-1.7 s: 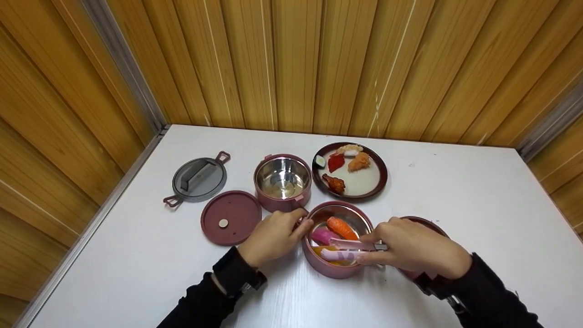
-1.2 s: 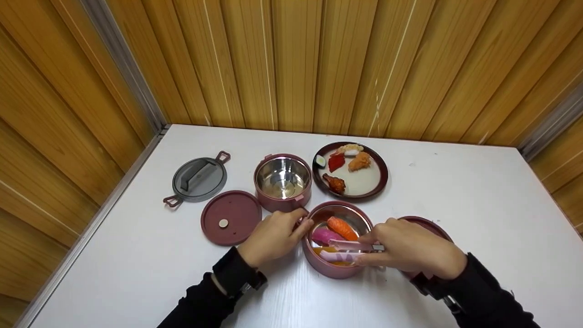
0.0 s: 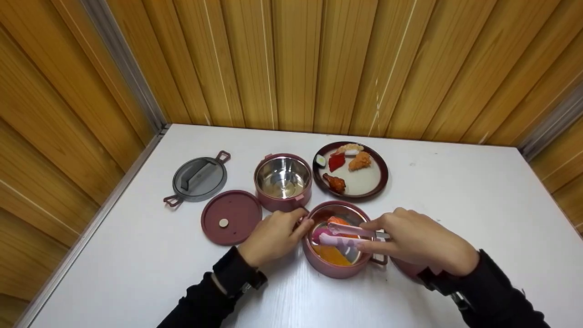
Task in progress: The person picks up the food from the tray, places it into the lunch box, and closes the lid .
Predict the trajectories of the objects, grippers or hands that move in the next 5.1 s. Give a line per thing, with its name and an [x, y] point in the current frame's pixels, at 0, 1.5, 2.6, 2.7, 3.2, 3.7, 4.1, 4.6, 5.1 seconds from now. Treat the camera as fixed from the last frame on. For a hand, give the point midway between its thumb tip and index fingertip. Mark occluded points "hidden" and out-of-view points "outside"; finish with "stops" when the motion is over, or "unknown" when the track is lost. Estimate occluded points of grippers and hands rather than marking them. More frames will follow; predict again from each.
pink food tongs: [352, 237] [360, 181] [352, 187] [352, 187] [355, 187] [360, 186] [367, 186] [374, 193] [375, 211]
glazed brown chicken drumstick: [334, 184] [334, 184] [334, 182] [334, 182] [335, 182] [339, 180] [343, 180] [345, 189] [345, 209]
right hand: [360, 246] [368, 194] [361, 198] [362, 197] [365, 201] [371, 197] [377, 194] [385, 201] [390, 217]

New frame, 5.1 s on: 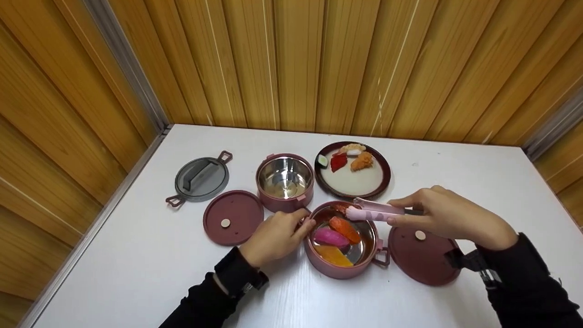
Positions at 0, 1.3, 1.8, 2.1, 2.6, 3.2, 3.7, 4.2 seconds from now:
pink food tongs: [377, 211] [377, 242] [376, 237] [375, 234] [372, 232] [367, 212] [368, 194] [374, 173]
glazed brown chicken drumstick: [347, 210] [354, 247] stops
left hand: [317, 227] [317, 227] [316, 227] [316, 227] [316, 226] [318, 220] [300, 191] [279, 165]
right hand: [393, 217] [390, 255] [387, 250] [383, 247] [378, 242] [376, 220] [381, 200] [385, 185]

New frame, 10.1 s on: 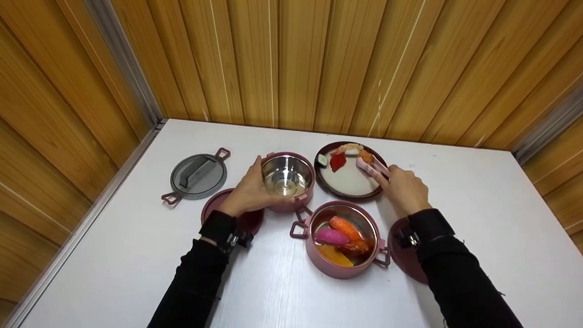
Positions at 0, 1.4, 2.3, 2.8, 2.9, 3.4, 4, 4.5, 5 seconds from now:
pink food tongs: [373, 169] [366, 159] [320, 163] [299, 175] [297, 176] [290, 183] stops
golden fried chicken piece: [365, 158] [356, 147] [308, 152] [287, 165] [284, 168] [278, 177] [275, 179] [274, 181] [275, 186]
right hand: [386, 180] [378, 169] [335, 174] [313, 183] [310, 184] [304, 193] stops

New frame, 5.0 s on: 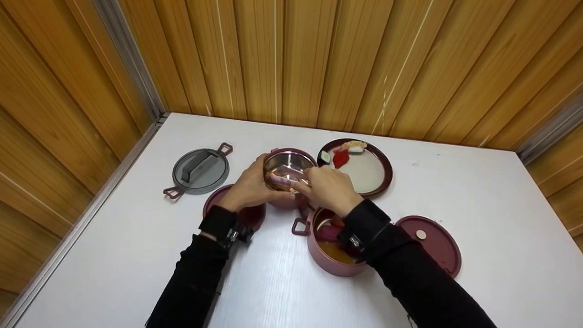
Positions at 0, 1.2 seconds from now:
pink food tongs: [291, 178] [337, 148]
right hand: [304, 188] [346, 156]

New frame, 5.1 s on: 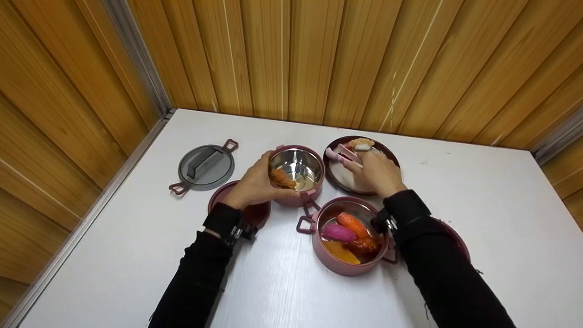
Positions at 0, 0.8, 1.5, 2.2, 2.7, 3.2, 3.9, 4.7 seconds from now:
pink food tongs: [344, 156] [346, 164] [347, 158] [337, 152] [319, 158] [308, 168] stops
cucumber sushi roll: [333, 153] [333, 162] [333, 154] [323, 147] [306, 154] [295, 164] [293, 169] [291, 169]
right hand: [356, 168] [355, 174] [358, 171] [348, 162] [332, 168] [319, 177] [318, 182] [318, 183]

